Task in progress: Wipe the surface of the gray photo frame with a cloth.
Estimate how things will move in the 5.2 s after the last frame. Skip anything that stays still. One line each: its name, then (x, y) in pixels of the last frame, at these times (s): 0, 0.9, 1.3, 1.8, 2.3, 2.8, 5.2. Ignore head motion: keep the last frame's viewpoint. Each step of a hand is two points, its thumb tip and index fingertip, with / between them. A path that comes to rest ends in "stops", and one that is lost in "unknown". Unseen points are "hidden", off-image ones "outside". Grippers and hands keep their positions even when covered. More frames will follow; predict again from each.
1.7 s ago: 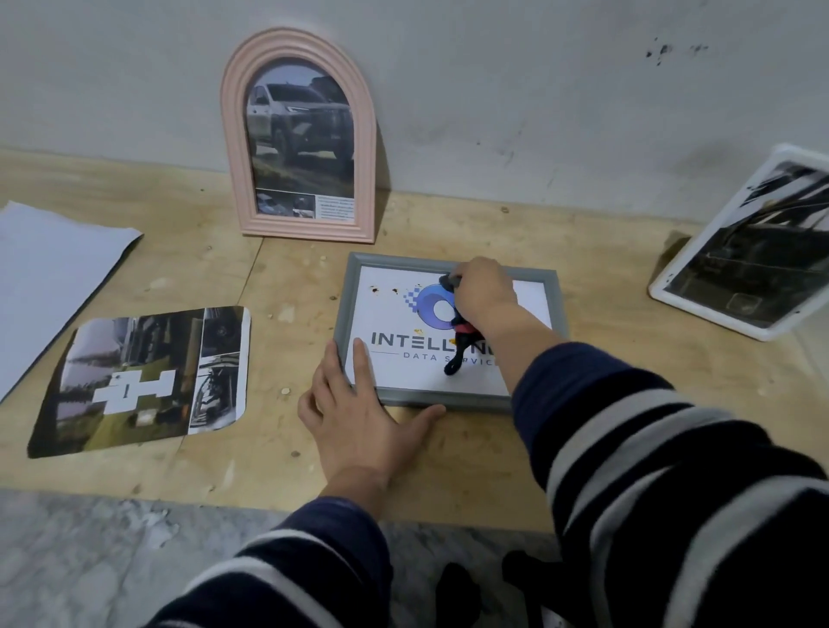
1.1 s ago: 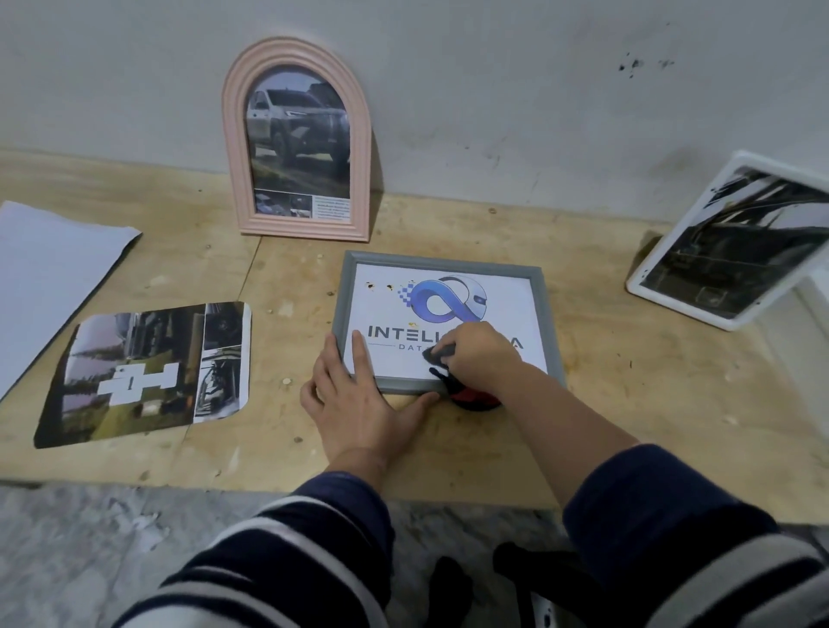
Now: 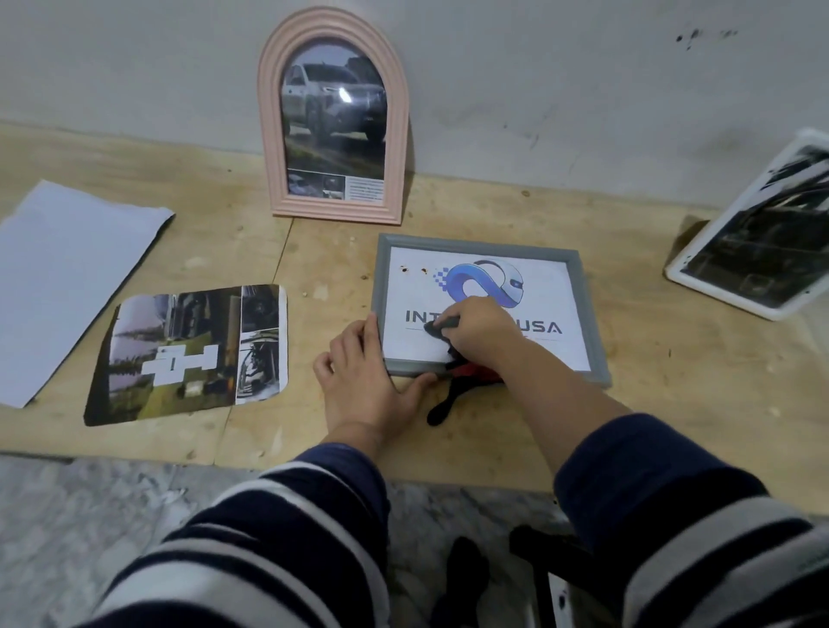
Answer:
gray photo frame with logo: (487, 308) (487, 308) (487, 308) (487, 308) (487, 308) (487, 308) (539, 211)
black and red cloth: (464, 364) (436, 332) (459, 365) (417, 308) (433, 368) (467, 379) (582, 316)
left hand: (431, 368)/(368, 313) (435, 367)/(364, 304) (437, 367)/(367, 306) (437, 363)/(366, 300) (427, 365)/(366, 305) (438, 369)/(368, 308) (445, 182)/(424, 197)
right hand: (447, 327)/(434, 326) (429, 289)/(412, 286) (427, 336)/(415, 336) (414, 263)/(399, 263) (413, 330)/(389, 337) (471, 349)/(438, 356) (640, 261)/(622, 264)

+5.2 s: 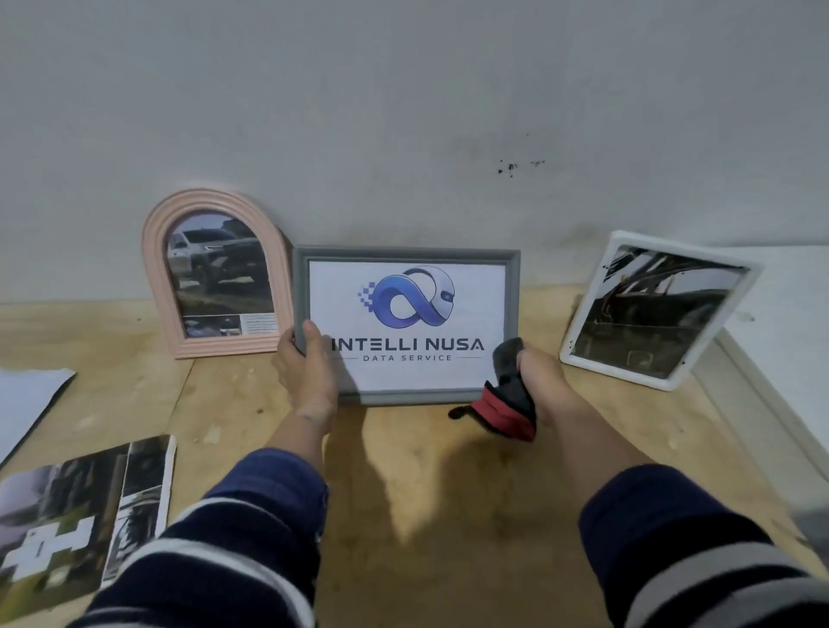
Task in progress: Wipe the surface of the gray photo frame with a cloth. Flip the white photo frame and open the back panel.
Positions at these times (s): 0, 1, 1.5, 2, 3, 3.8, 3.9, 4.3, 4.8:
gray photo frame with logo: (407, 326) (410, 267) stops
black and red cloth: (505, 399) (490, 364) (414, 414) (260, 431) (224, 406) stops
white photo frame: (658, 311) (658, 311) (658, 311) (658, 311) (658, 311) (642, 310) (641, 309) (601, 293) (470, 320)
car interior print with patchy white back: (658, 312) (658, 312) (658, 312) (658, 312) (658, 312) (619, 313) (617, 313) (575, 295) (435, 312)
left hand: (305, 319)/(300, 328) (352, 285)/(311, 286) (294, 427)/(272, 415) (158, 484)/(146, 461) (347, 385)/(350, 361) (601, 282)/(571, 277) (612, 279)/(604, 290) (540, 275)/(557, 295) (374, 295)/(400, 303)
right hand: (518, 354)/(510, 354) (508, 322)/(524, 305) (393, 384)/(394, 375) (211, 396)/(193, 396) (470, 420)/(458, 391) (740, 325)/(713, 308) (728, 326)/(693, 310) (686, 258)/(665, 257) (506, 306)/(473, 284)

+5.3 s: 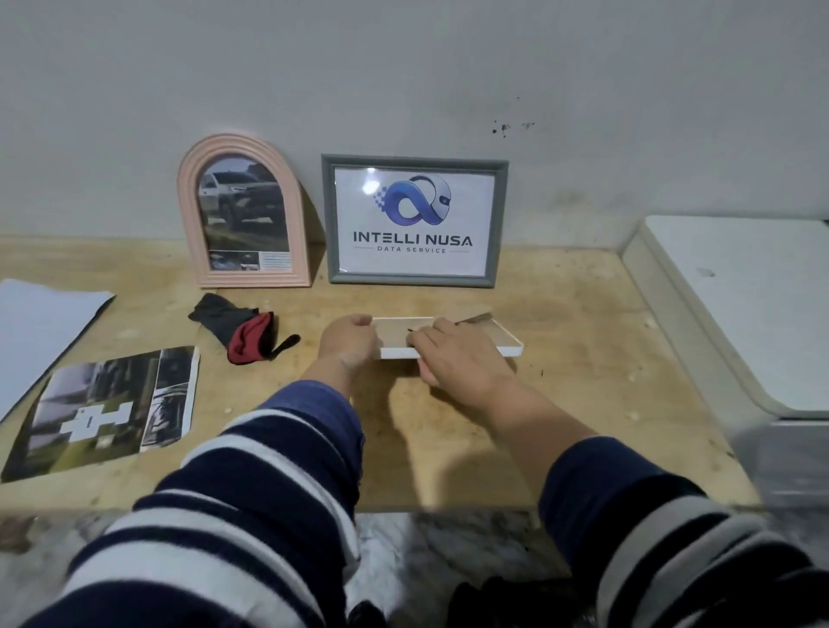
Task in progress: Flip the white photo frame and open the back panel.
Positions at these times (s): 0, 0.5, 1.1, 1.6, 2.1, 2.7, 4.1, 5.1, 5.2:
white photo frame: (438, 339) (429, 370) (428, 366) (422, 370) (423, 372) (431, 369) (428, 376) (423, 385) (423, 385)
brown back panel with stand: (438, 331) (432, 366) (432, 371) (420, 379) (422, 381) (429, 378) (426, 379) (423, 350) (442, 346)
left hand: (369, 334)/(371, 318) (367, 375)/(367, 348) (358, 338)/(360, 336) (353, 348)/(361, 342) (362, 350)/(363, 332) (365, 343)/(364, 340) (360, 348)/(361, 339) (365, 313)/(353, 308) (388, 305)/(381, 308)
right hand: (431, 372)/(426, 355) (430, 437)/(412, 410) (401, 335)/(377, 318) (394, 327)/(365, 325) (387, 323)/(367, 328) (415, 319)/(406, 319) (498, 356)/(490, 344) (499, 343)/(494, 307) (521, 342)/(523, 307)

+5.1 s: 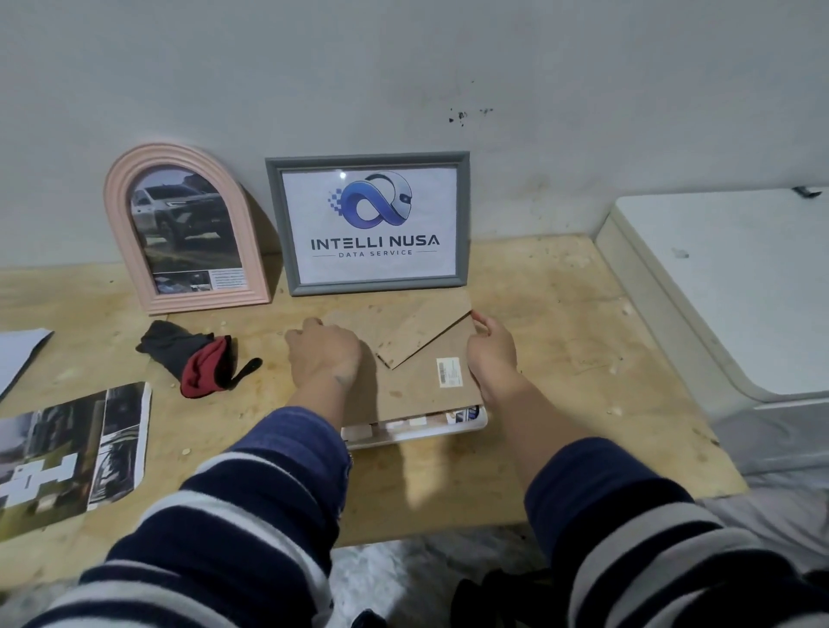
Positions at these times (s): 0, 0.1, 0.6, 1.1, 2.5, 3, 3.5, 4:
brown back panel with stand: (399, 359) (418, 353) (556, 356) (553, 358) (564, 355) stops
car interior print with patchy white back: (414, 422) (414, 422) (414, 422) (414, 422) (396, 374) (373, 335) (164, 363) (12, 425)
left hand: (330, 328)/(318, 322) (355, 317)/(349, 320) (528, 331)/(499, 318) (500, 342)/(494, 324) (370, 385)/(346, 360) (307, 357)/(303, 352) (57, 414)/(65, 403) outside
right hand: (478, 345)/(470, 307) (501, 343)/(501, 304) (611, 348)/(615, 330) (584, 372)/(596, 344) (441, 362)/(440, 332) (423, 328)/(431, 296) (224, 345)/(225, 311) (72, 398)/(76, 388)

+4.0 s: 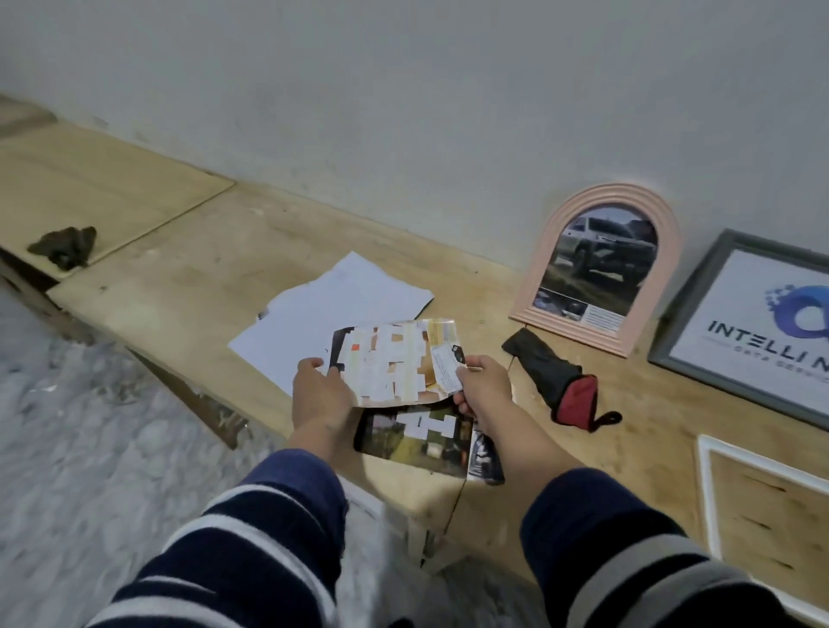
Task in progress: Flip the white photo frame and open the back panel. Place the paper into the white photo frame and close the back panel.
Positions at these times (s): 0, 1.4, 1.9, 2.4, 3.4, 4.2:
car interior print with patchy white back: (396, 364) (352, 304) stops
dark car print with white patch: (425, 434) (432, 417) (535, 394) (772, 495) (799, 539) (791, 536)
left hand: (328, 368)/(318, 359) (392, 390)/(388, 367) (459, 364)/(457, 337) (688, 468)/(664, 432) (814, 563)/(758, 490) outside
right hand: (466, 372)/(461, 362) (486, 416)/(498, 387) (609, 401)/(617, 390) outside outside outside

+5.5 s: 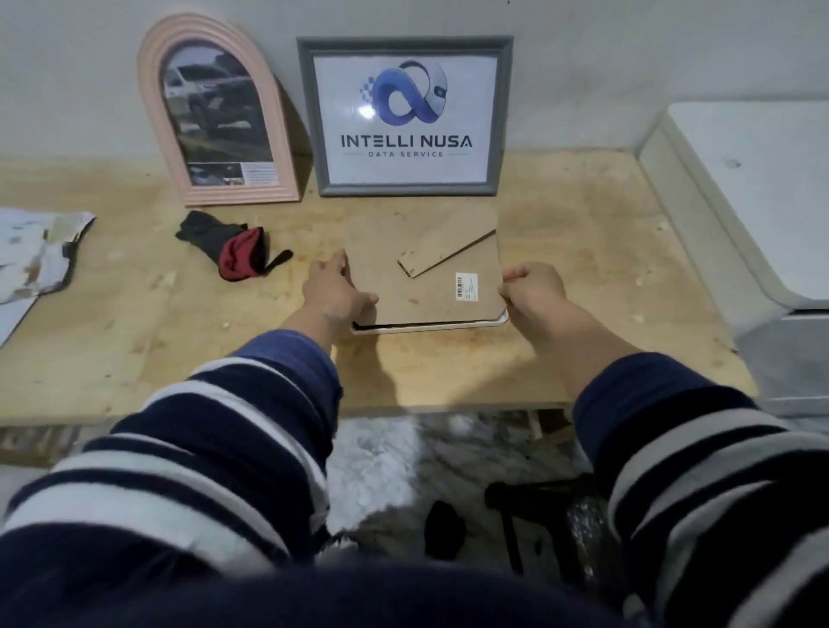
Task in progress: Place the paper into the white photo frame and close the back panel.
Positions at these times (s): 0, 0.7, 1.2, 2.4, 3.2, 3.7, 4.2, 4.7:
brown back panel with stand: (422, 268) (420, 274) (417, 278) (422, 284) stops
left hand: (375, 295)/(344, 254) (374, 306)/(349, 276) (376, 313)/(347, 282) (379, 302)/(352, 270) (384, 315)/(360, 268) (374, 315)/(356, 267) (367, 322)/(352, 266) (368, 315)/(362, 247)
right hand: (501, 297)/(495, 283) (482, 312)/(497, 283) (481, 312)/(489, 312) (507, 284)/(498, 255) (506, 288)/(493, 252) (508, 300)/(495, 250) (507, 294)/(494, 249) (507, 292)/(493, 247)

